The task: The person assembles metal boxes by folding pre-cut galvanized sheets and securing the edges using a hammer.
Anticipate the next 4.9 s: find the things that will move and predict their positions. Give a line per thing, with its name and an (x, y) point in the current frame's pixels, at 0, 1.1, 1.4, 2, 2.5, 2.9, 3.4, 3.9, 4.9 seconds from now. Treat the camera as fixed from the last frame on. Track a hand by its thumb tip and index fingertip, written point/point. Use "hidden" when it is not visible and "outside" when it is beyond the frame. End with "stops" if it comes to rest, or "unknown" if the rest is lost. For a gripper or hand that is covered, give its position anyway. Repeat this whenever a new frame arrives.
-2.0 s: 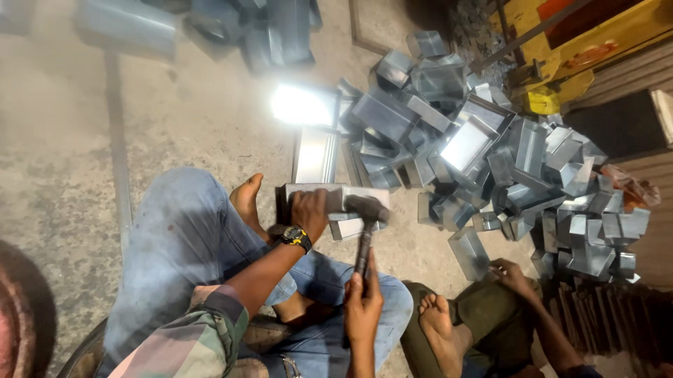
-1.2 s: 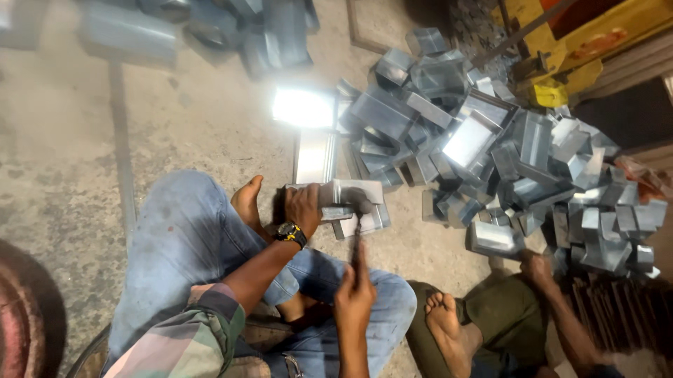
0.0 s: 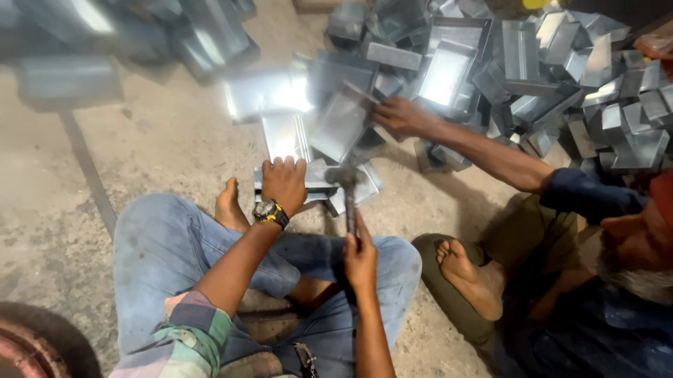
ball-peen hammer: (349, 200) (357, 184) (355, 192) (391, 207) (384, 222) (390, 229) (367, 184) (338, 175) (357, 183)
galvanized sheet metal box: (299, 180) (328, 179) (326, 177) (312, 171) (308, 175) (303, 178) (320, 175) (314, 172) (317, 169)
left hand: (298, 176)/(299, 172) (309, 188)/(308, 174) (305, 184)/(307, 172) (304, 175)/(307, 163) (307, 171)/(309, 164) (268, 188)/(252, 166) (285, 188)/(279, 173) (286, 184)/(279, 166) (284, 182)/(279, 167)
right hand: (352, 233)/(364, 211) (371, 227)/(377, 197) (365, 231)/(377, 203) (386, 245)/(400, 224) (381, 261)/(387, 242) (382, 265)/(391, 246) (352, 237)/(376, 201) (348, 227)/(354, 198) (354, 230)/(367, 204)

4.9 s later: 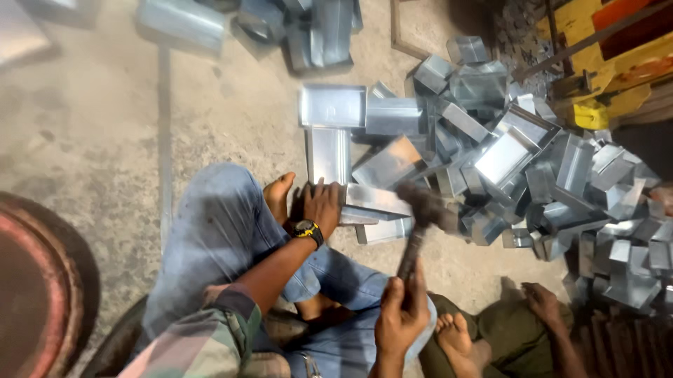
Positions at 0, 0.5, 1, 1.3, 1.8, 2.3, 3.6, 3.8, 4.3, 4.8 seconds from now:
ball-peen hammer: (416, 237) (395, 252) (432, 279) (448, 280) (501, 298) (423, 267) (401, 248) (458, 264) (412, 263) (407, 273)
galvanized sheet metal box: (368, 202) (360, 202) (337, 180) (335, 196) (344, 205) (346, 206) (364, 214) (361, 208) (363, 214) (351, 207)
left hand: (333, 199)/(335, 185) (337, 207)/(335, 186) (373, 199)/(371, 176) (371, 223)/(363, 197) (354, 209)/(351, 202) (354, 209)/(354, 202) (334, 199)/(338, 186) (362, 198)/(367, 194) (361, 208)/(376, 191) (345, 201)/(351, 195)
right hand: (396, 279)/(417, 260) (372, 275)/(391, 263) (405, 311)/(427, 297) (421, 312)/(445, 297) (444, 296)/(483, 293) (398, 290)/(417, 277) (382, 273)/(400, 257) (428, 301)/(456, 283) (397, 297)/(413, 279) (393, 302)/(406, 288)

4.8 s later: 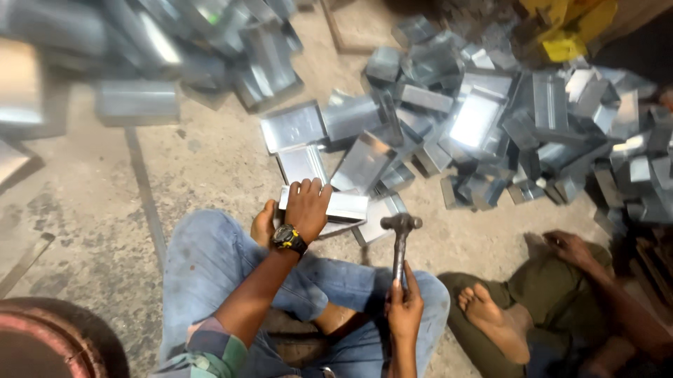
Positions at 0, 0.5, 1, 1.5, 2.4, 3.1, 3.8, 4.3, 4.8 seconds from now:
ball-peen hammer: (400, 249) (391, 226) (408, 207) (387, 190) (377, 194) (409, 220) (382, 222) (398, 230) (362, 232)
galvanized sheet metal box: (326, 206) (325, 204) (350, 200) (353, 197) (348, 194) (328, 207) (325, 198) (216, 8) hidden
rectangular steel anvil block: (331, 226) (331, 226) (331, 226) (331, 226) (331, 226) (331, 226) (331, 226) (331, 226) (331, 211)
left hand: (318, 203)/(322, 195) (321, 199)/(322, 198) (326, 212)/(321, 194) (332, 215)/(324, 197) (327, 211)/(322, 194) (328, 201)/(328, 199) (324, 210)/(309, 204) (224, 69)/(237, 71) (298, 199)/(288, 209)
right hand: (394, 280)/(404, 262) (386, 251)/(398, 228) (396, 243)/(418, 212) (381, 218)/(391, 187) (373, 226)/(387, 197) (394, 239)/(418, 217) (370, 245)/(387, 223) (385, 249)/(404, 231) (356, 252)/(369, 233)

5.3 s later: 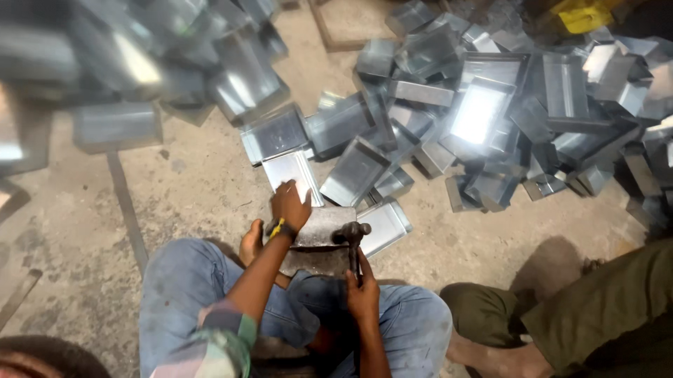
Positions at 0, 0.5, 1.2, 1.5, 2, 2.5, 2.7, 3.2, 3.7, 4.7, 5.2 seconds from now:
ball-peen hammer: (353, 252) (384, 260) (391, 259) (368, 247) (373, 249) (368, 251) (368, 250) (340, 263) (321, 275) (312, 267) (308, 271)
galvanized sheet metal box: (354, 172) (343, 178) (322, 216) (322, 215) (323, 213) (322, 215) (321, 221) stops
left hand: (311, 191)/(295, 183) (325, 166)/(335, 156) (333, 216)/(318, 186) (330, 213)/(319, 180) (332, 214)/(322, 183) (336, 218)/(326, 188) (336, 216)/(320, 191) (332, 217)/(330, 212) (308, 221)/(311, 207) (297, 219)/(300, 211) (295, 218)/(298, 208)
right hand: (349, 271)/(360, 249) (373, 281)/(390, 263) (379, 285)/(397, 265) (365, 267)/(377, 244) (366, 270)/(377, 248) (364, 270)/(377, 250) (362, 266)/(376, 245) (344, 319)/(360, 287) outside outside/(583, 374) outside/(567, 364)

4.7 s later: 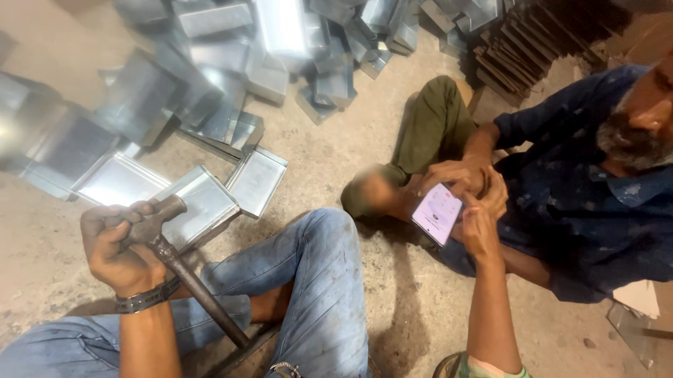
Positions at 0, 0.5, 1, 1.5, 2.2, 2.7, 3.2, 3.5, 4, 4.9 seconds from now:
ball-peen hammer: (179, 265) (179, 271) (191, 270) (205, 245) (255, 202) (279, 185) (238, 196) (266, 194) (250, 200) (255, 200)
galvanized sheet metal box: (195, 208) (195, 208) (195, 208) (195, 208) (178, 205) (171, 215) (172, 212) (175, 212) (172, 213) (171, 216)
left hand: (121, 231)/(119, 220) (119, 231)/(114, 218) (124, 229)/(118, 212) (141, 216)/(142, 209) (167, 200)/(168, 190) (180, 214)/(164, 202) (175, 214)/(164, 202) (171, 211)/(163, 202) (176, 213)/(162, 201) (150, 232)/(123, 202)
right hand: (469, 208)/(454, 192) (453, 201)/(444, 191) (473, 201)/(489, 190) (249, 246)/(245, 217) (261, 232)/(258, 228) (258, 218)/(257, 214) (245, 224)/(245, 237) (263, 222)/(262, 234) (257, 222)/(259, 238) (262, 225)/(259, 240)

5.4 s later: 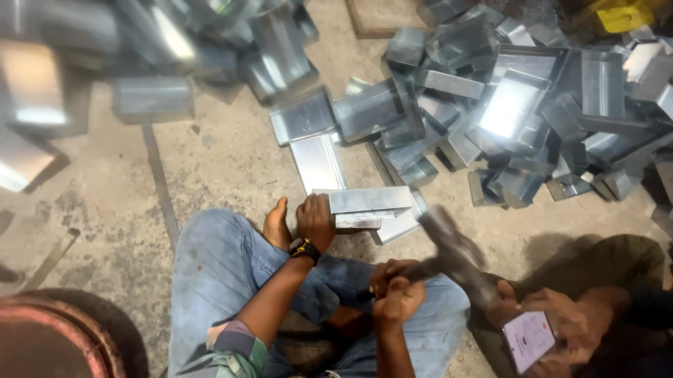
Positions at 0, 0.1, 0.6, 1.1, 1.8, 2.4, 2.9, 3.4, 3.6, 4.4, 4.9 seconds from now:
ball-peen hammer: (436, 265) (457, 283) (380, 210) (366, 225) (375, 232) (368, 226) (368, 229) (362, 227) (378, 223) (368, 214) (373, 221)
galvanized sheet metal box: (361, 203) (362, 205) (365, 199) (366, 197) (368, 194) (367, 196) (371, 198) (363, 194) (366, 196) (363, 195) (364, 189)
left hand: (330, 215)/(325, 199) (332, 216)/(325, 199) (331, 208)/(325, 190) (329, 209)/(326, 188) (331, 208)/(327, 189) (331, 212)/(329, 192) (336, 210)/(331, 195) (329, 210)/(324, 192) (329, 207)/(324, 190) stops
right hand: (402, 280)/(392, 273) (411, 291)/(400, 274) (380, 242)/(383, 244) (362, 251)/(368, 245) (365, 259)/(373, 244) (363, 250)/(376, 230) (363, 245)/(376, 223) (360, 243)/(371, 222) (374, 246)/(383, 223) (363, 229)/(372, 204) (369, 244)/(381, 223)

